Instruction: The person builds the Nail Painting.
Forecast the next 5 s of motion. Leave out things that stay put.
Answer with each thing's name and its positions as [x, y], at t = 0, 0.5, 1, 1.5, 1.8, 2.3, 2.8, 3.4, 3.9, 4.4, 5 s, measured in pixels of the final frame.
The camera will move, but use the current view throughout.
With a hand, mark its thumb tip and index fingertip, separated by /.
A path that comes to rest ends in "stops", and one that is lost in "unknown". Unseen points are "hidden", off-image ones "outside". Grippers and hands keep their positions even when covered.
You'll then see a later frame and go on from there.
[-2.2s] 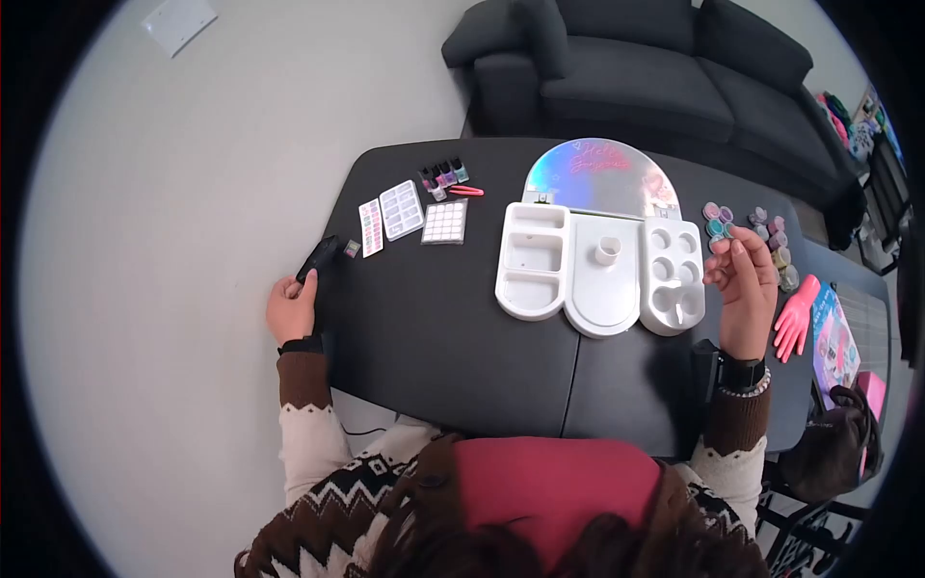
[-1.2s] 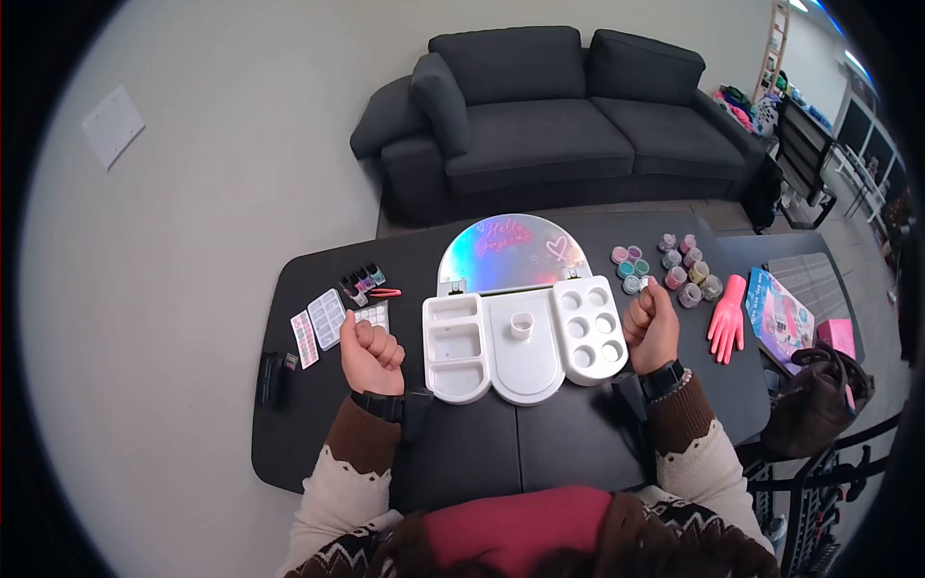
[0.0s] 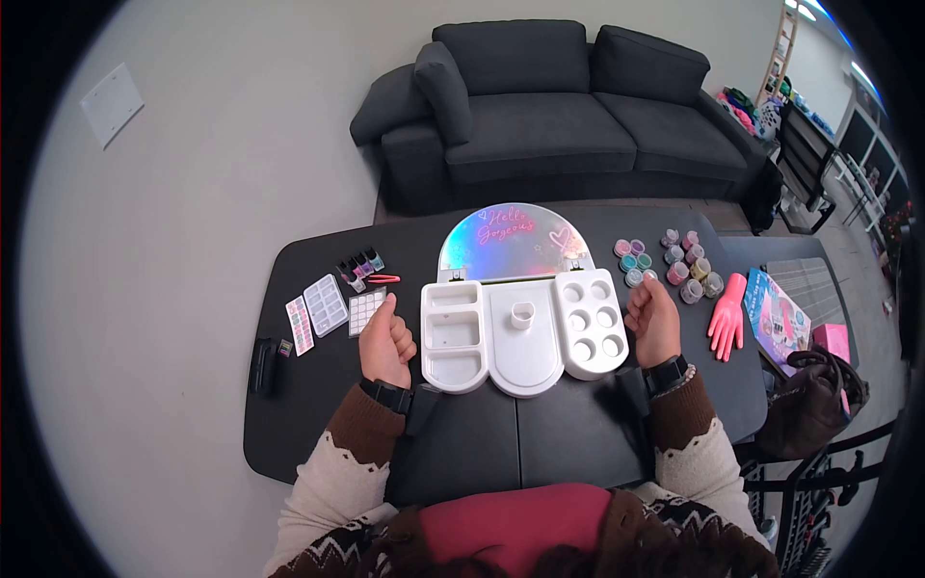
holographic semicircular panel: [513, 241] [513, 241] [513, 241] [513, 241] [512, 241] [515, 232] [505, 216] [514, 240] [516, 251] [523, 256] [505, 259]
left hand: [384, 292]/[382, 328] [410, 297]/[396, 315] [409, 299]/[396, 317] [405, 249]/[422, 253] [404, 241]/[424, 254] [393, 235]/[427, 248] [412, 258]/[414, 243] [427, 274]/[429, 267] [437, 272]/[439, 260] [431, 280]/[433, 271] [428, 299]/[425, 295]
right hand: [650, 271]/[648, 295] [634, 276]/[616, 280] [635, 277]/[616, 281] [621, 240]/[596, 246] [615, 226]/[597, 242] [606, 240]/[602, 228] [601, 236]/[592, 217] [600, 254]/[595, 251] [595, 257]/[592, 256] [599, 252]/[594, 239] [650, 249]/[653, 243]

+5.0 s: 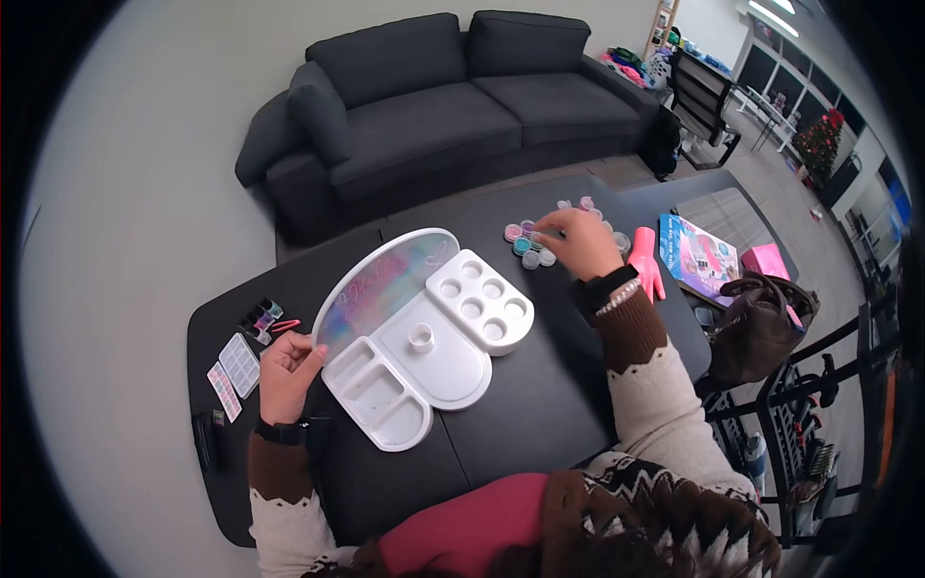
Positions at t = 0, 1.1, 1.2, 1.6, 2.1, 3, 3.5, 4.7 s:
pink glitter jar: [513, 233] [420, 289] stops
purple glitter jar: [528, 228] [528, 228] [525, 227] [512, 221] [451, 268] [429, 276] stops
teal glitter jar: [522, 246] [522, 246] [522, 246] [522, 246] [519, 245] [514, 242] [463, 303] [461, 307]
green glitter jar: [532, 242] [532, 242] [532, 242] [532, 242] [532, 242] [532, 242] [532, 242] [479, 283]
right hand: [538, 233]/[541, 226] [450, 287]/[445, 273] [473, 256]/[469, 236] [519, 225]/[520, 210] [473, 271]/[459, 254] [512, 250]/[512, 233] [469, 316]/[461, 297] [490, 285]/[477, 276]

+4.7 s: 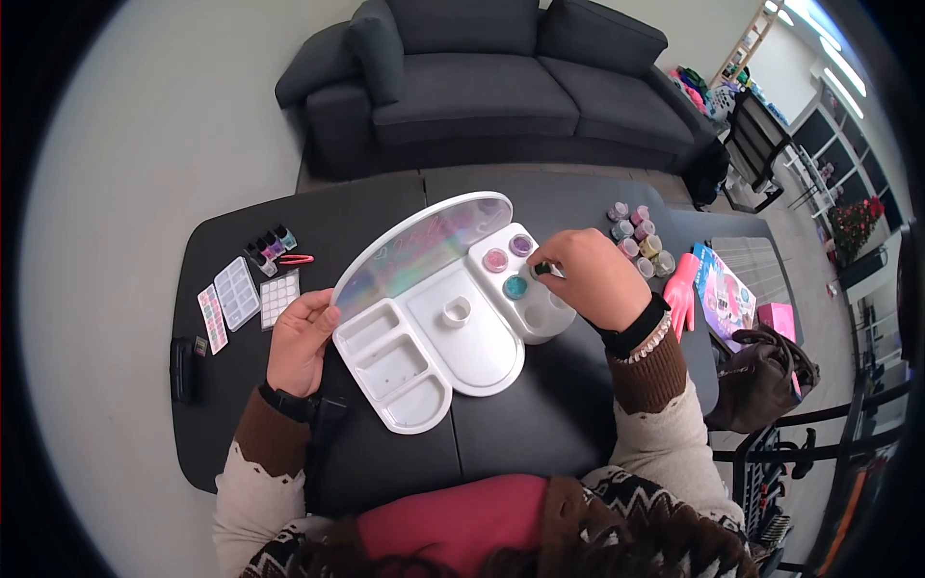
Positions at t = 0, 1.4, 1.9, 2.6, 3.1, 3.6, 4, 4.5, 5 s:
holographic semicircular panel: [422, 250] [422, 251] [423, 250] [465, 208] stops
green glitter jar: [543, 269] [555, 293] stops
white glitter jar: hidden [591, 251] [560, 294] [558, 315] [556, 330] stops
light pink nail polish bottle: [256, 253] [256, 253] [256, 253] [256, 253] [256, 253] [256, 253] [256, 253] [347, 305] [361, 313]
left hand: [330, 308]/[335, 290] [332, 310]/[334, 291] [332, 310]/[338, 292] [316, 289]/[325, 267] [216, 270]/[218, 254] [234, 285]/[220, 264] [245, 249]/[243, 230] [323, 297]/[332, 281] [350, 314]/[355, 293]
right hand: [546, 273]/[534, 259] [594, 256]/[592, 244] [559, 301]/[557, 286] [557, 309]/[569, 294] [618, 218]/[611, 219] [627, 248]/[621, 254] [620, 252]/[613, 259] [616, 254]/[608, 266] [608, 257]/[602, 267]

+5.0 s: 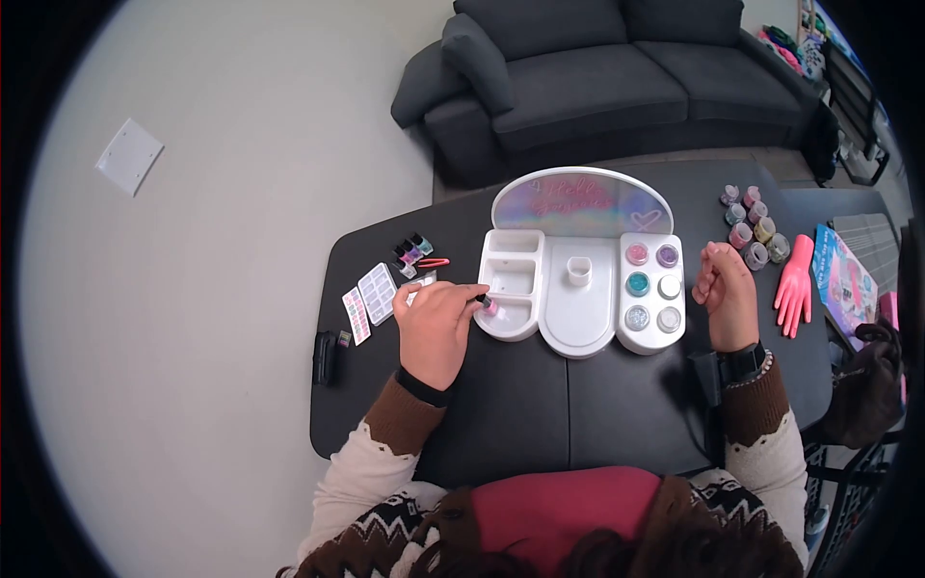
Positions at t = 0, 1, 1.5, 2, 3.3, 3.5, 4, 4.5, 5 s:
hot pink nail polish bottle: [403, 254] [392, 253] [510, 313] [495, 302] stops
purple nail polish bottle: [412, 250] [412, 250] [412, 250] [412, 250] [507, 303] stops
teal nail polish bottle: [423, 244] [423, 244] [423, 244] [423, 244] [423, 244] [423, 244] [430, 239] [526, 305] [521, 305]
left hand: [478, 304]/[481, 286] [382, 238]/[379, 239] [496, 295]/[494, 289] [492, 291]/[488, 274] [505, 301]/[503, 288] [510, 302]/[503, 280] [425, 230]/[419, 227] [524, 300]/[525, 291] [525, 300]/[523, 281]

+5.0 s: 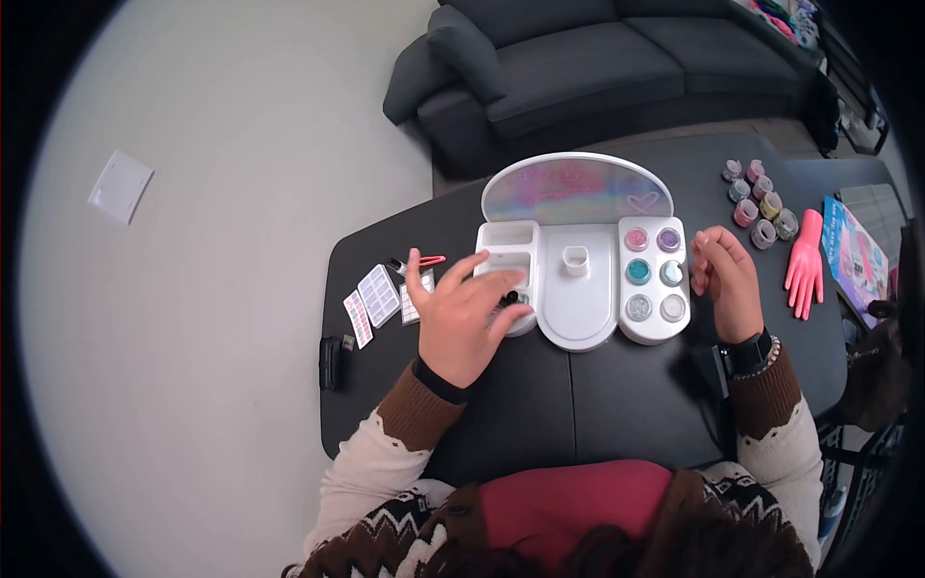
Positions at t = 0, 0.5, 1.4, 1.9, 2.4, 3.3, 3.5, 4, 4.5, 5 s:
clear nail polish bottle: [399, 267] [392, 266] [491, 316] [484, 323] stops
pink tweezers: [431, 260] [431, 260] [431, 260] [434, 259] [460, 274] [496, 321] [502, 320] [511, 330] stops
clear compartment box of nails: [379, 295] [379, 295] [379, 295] [379, 295] [379, 295] [379, 295] [379, 295] [381, 295] [387, 259] [494, 215]
left hand: [518, 297]/[514, 277] [395, 263]/[390, 259] [489, 318]/[469, 302] [432, 259]/[424, 247] [457, 282]/[452, 278] [409, 286]/[437, 276] [384, 279]/[405, 268] [393, 302]/[364, 262] [378, 253]/[375, 238] [483, 203]/[484, 186]
right hand: [703, 231]/[698, 244] [703, 230]/[697, 241] [704, 229]/[698, 242] [706, 228]/[702, 240] [654, 286]/[647, 263] [521, 320]/[525, 315] [526, 323]/[531, 311] [571, 297]/[572, 273] [694, 238]/[690, 223] [660, 282]/[678, 226]

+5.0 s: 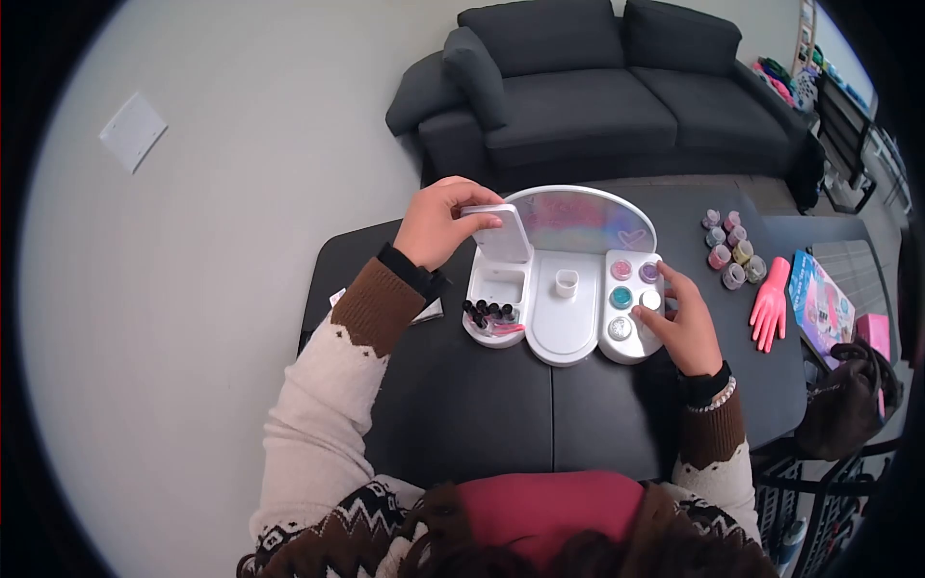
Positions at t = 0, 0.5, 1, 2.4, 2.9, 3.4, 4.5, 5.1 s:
clear compartment box of nails: [499, 233] [491, 250] stops
white adhesive tab sheet: [429, 309] [429, 309] [420, 303] [486, 266] stops
pink nail sticker strip: [337, 298] [337, 298] [337, 298] [337, 298] [360, 298] [506, 259] [493, 268] [493, 268]
tiny packet of nail gems: [332, 336] [332, 336] [332, 336] [332, 336] [332, 336] hidden [336, 326] [374, 325]
left hand: [492, 220]/[496, 205] [483, 234]/[469, 207] [423, 315]/[419, 278] [382, 270]/[378, 251] [359, 280]/[362, 264] [485, 244]/[490, 241] [336, 315]/[330, 300] [369, 329]/[362, 320]

